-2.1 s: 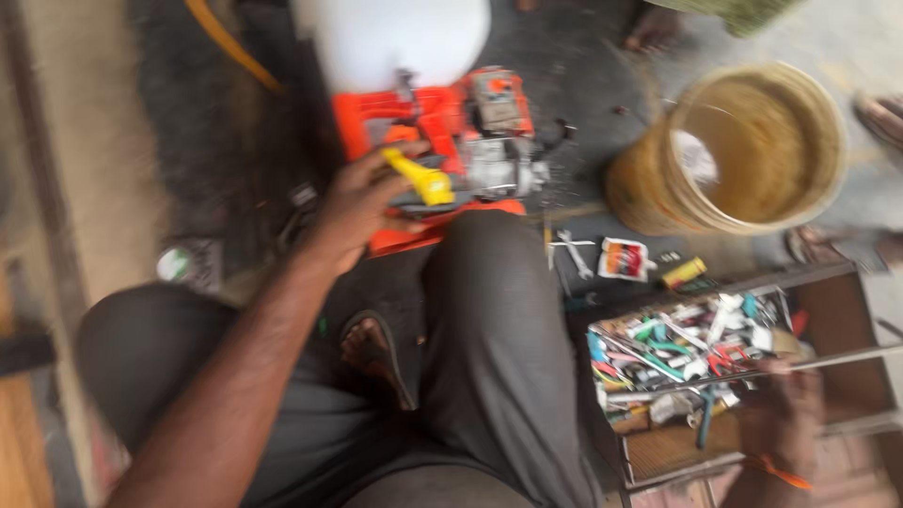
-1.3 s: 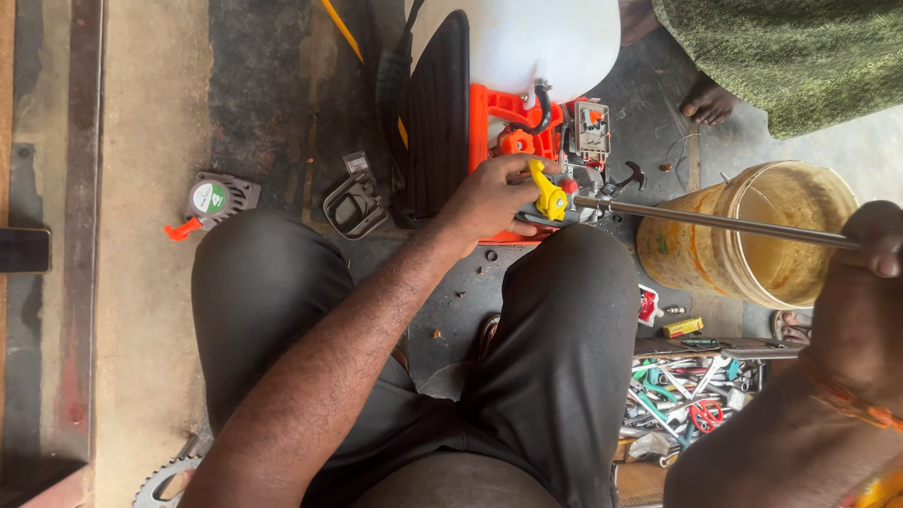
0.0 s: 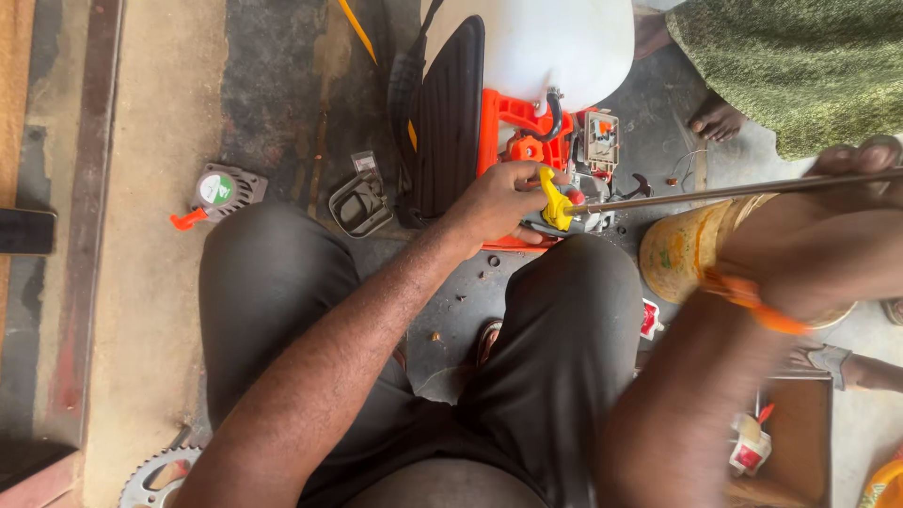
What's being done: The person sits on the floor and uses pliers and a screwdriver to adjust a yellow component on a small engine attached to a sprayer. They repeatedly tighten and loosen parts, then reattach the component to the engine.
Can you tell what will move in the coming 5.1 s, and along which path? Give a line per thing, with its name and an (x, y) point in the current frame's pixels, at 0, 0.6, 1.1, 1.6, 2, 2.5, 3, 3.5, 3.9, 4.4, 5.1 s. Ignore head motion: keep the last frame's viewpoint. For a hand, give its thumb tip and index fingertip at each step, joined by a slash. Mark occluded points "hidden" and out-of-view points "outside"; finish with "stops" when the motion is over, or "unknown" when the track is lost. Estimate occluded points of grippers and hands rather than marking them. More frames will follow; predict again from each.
yellow throttle lever: (555, 203) (555, 208) (557, 209) (541, 228) (540, 221) (545, 180) (560, 187) (580, 191) (583, 189) (578, 193) (575, 178)
long metal screwdriver: (755, 189) (747, 203) (745, 215) (867, 376) hidden hidden hidden hidden hidden hidden hidden
grey throttle handle with red button: (546, 223) (546, 227) (546, 223) (541, 209) (549, 200) (548, 197) (571, 173) (560, 167) (551, 162) (545, 168) (551, 161)
left hand: (550, 196)/(565, 181) (549, 203)/(563, 181) (551, 204)/(572, 184) (541, 256)/(555, 197) (560, 233)/(535, 208) (567, 169)/(554, 163) (569, 184)/(581, 173) (585, 214)/(577, 169) (585, 205)/(580, 177) (583, 205)/(584, 181) (575, 186)/(575, 165)
right hand: outside/(888, 133) outside/(894, 187) outside/(856, 215) (899, 366)/(848, 354) (732, 412)/(716, 395) (796, 348)/(768, 344) (569, 212)/(586, 185) (590, 210)/(605, 197) (590, 210)/(597, 212) (596, 211)/(604, 214) (589, 198)/(605, 204)

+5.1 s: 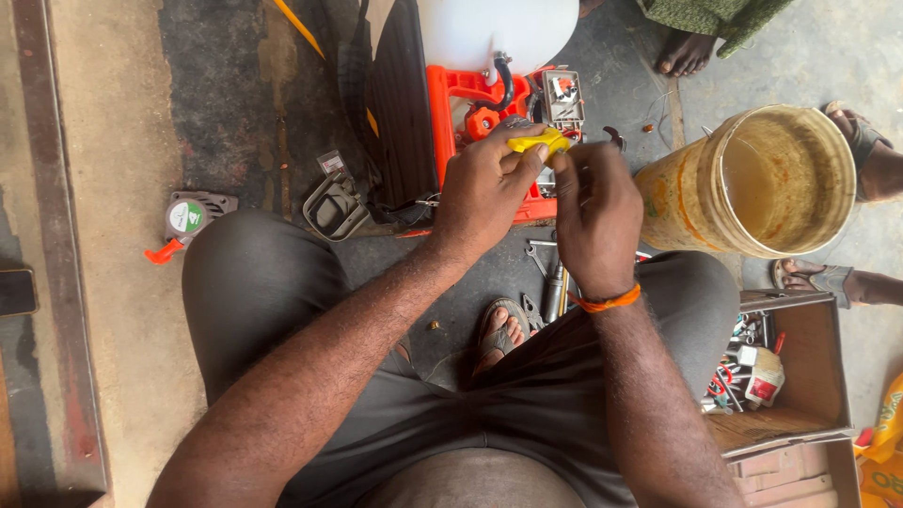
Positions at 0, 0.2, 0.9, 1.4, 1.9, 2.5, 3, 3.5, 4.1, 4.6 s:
left hand: (541, 150)/(539, 128) (545, 153)/(544, 130) (540, 153)/(540, 133) (543, 152)/(541, 132) (540, 152)/(539, 134) (541, 154)/(539, 136) (533, 151)/(542, 137) (537, 158)/(543, 146) (547, 162)/(551, 147) (533, 155)/(546, 141)
right hand: (558, 160)/(576, 163) (562, 157)/(580, 162) (552, 168)/(583, 148) (560, 159)/(571, 168) (550, 175)/(583, 155) (558, 160)/(583, 159) (562, 162)/(570, 144) (552, 173)/(548, 146) (572, 154)/(542, 153) (563, 148)/(539, 143)

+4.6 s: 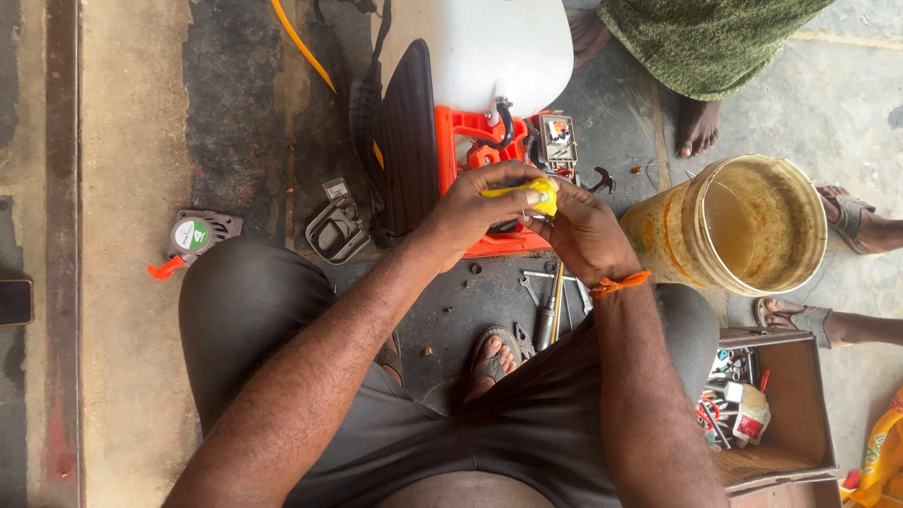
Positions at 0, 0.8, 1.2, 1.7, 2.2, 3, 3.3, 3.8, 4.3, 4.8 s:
yellow throttle lever: (533, 195) (491, 187) (449, 168) (404, 151) (396, 152) (383, 153) (398, 151) (424, 165) (444, 178) (487, 202)
left hand: (530, 190)/(542, 177) (478, 187)/(495, 169) (434, 171)/(449, 156) (381, 144)/(403, 138) unknown
right hand: (557, 185)/(535, 179) (513, 186)/(489, 171) (474, 165)/(454, 151) (442, 137)/(416, 124) (414, 126)/(398, 124) (418, 141)/(392, 132) (426, 150)/(404, 138) (448, 153)/(426, 146) (461, 175)/(444, 161) (509, 200)/(491, 183)

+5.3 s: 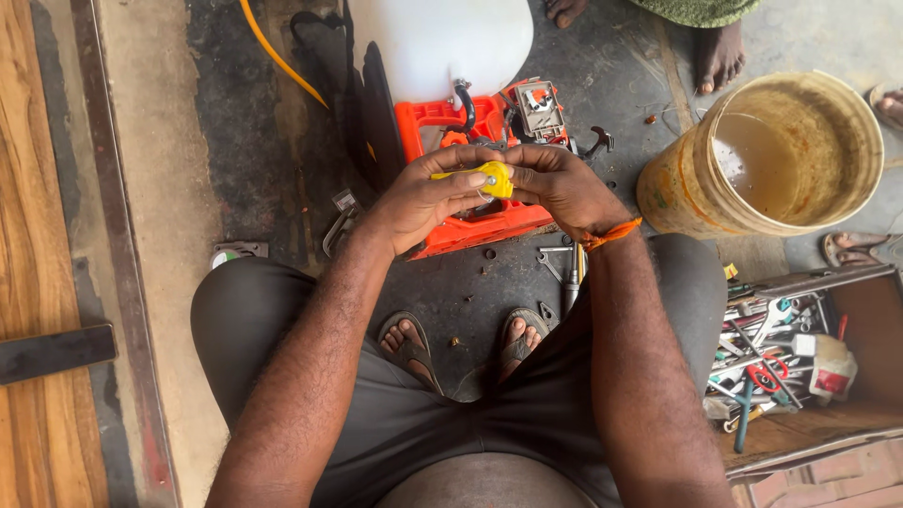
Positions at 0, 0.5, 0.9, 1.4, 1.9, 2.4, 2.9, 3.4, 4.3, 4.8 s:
yellow throttle lever: (490, 179) (493, 184) (495, 179) (494, 185) (495, 202) (547, 157) (515, 155) (516, 159) (501, 181) (479, 155)
left hand: (477, 179)/(493, 161) (482, 183)/(498, 163) (485, 175)/(497, 160) (485, 183)/(499, 168) (494, 203)/(505, 185) (536, 147)/(543, 145) (501, 152)/(511, 139) (508, 157)/(515, 144) (515, 195)/(506, 167) (477, 145)/(487, 149)
right hand: (508, 169)/(494, 166) (514, 171)/(496, 168) (514, 169)/(497, 163) (515, 174)/(496, 168) (514, 183)/(500, 185) (552, 154)/(531, 154) (533, 276)/(525, 279) (495, 318)/(500, 319) (523, 199)/(532, 176) (492, 198)/(495, 169)

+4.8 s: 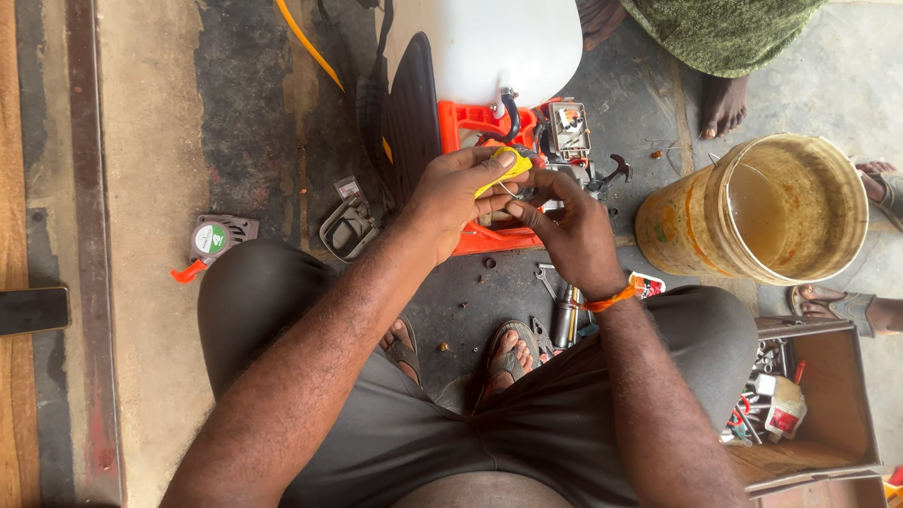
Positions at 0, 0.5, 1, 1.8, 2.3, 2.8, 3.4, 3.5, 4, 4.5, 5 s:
yellow throttle lever: (506, 167) (498, 185) (503, 178) (534, 165) (554, 191) (516, 205) (526, 208) (525, 206) (509, 209) (519, 224) (511, 227)
left hand: (508, 156)/(513, 161) (505, 170)/(501, 183) (507, 163)/(500, 179) (543, 159)/(525, 164) (561, 200)/(552, 172) (529, 218)/(512, 197) (541, 219)/(525, 207) (536, 215)/(518, 202) (524, 216)/(506, 208) (533, 229)/(519, 219) (523, 233)/(502, 226)
right hand: (514, 211)/(521, 182) (515, 194)/(515, 172) (520, 187)/(515, 172) (560, 178)/(552, 171) (569, 191)/(548, 191) (534, 205)/(526, 204) (555, 206)/(537, 199) (556, 205)/(537, 200) (539, 211)/(525, 205) (547, 222)/(528, 205) (532, 227)/(522, 218)

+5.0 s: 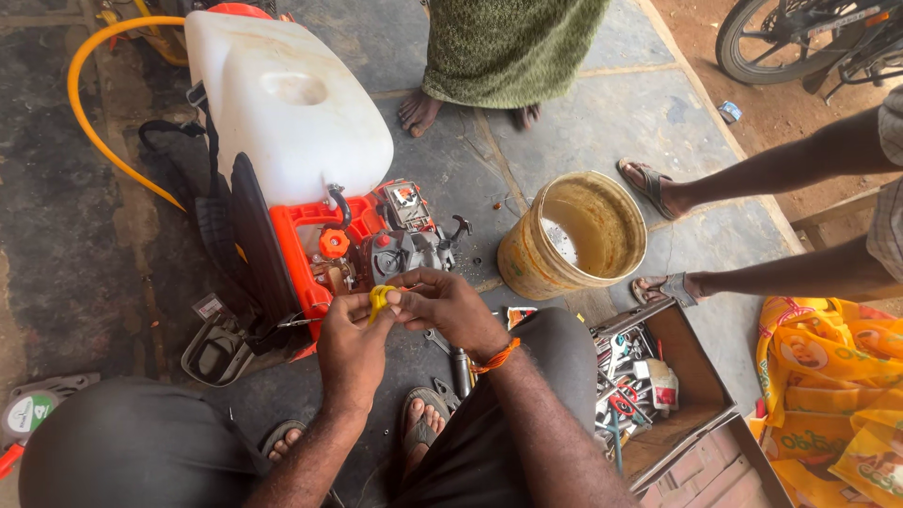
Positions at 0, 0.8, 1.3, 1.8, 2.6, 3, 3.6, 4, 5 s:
yellow throttle lever: (381, 299) (448, 299) (434, 287) (429, 292) (412, 298) (419, 300) (424, 314) (420, 309) (409, 298)
grey throttle handle with red button: (384, 257) (398, 257) (401, 258) (383, 274) (384, 273) (388, 273) (396, 281) (384, 283) (377, 285)
left hand: (393, 302)/(374, 301) (416, 256)/(376, 255) (412, 260)/(396, 275) (407, 267)/(406, 282) (405, 265)/(406, 283) (414, 268)/(404, 264) (432, 290)/(406, 255) (418, 295)/(396, 257) (406, 311)/(403, 261)
right hand: (397, 294)/(389, 288) (454, 283)/(443, 275) (436, 269)/(428, 270) (425, 279)/(424, 281) (423, 311)/(404, 275) (431, 314)/(411, 280) (433, 326)/(421, 290) (412, 319)/(405, 291) (412, 320)/(417, 285)

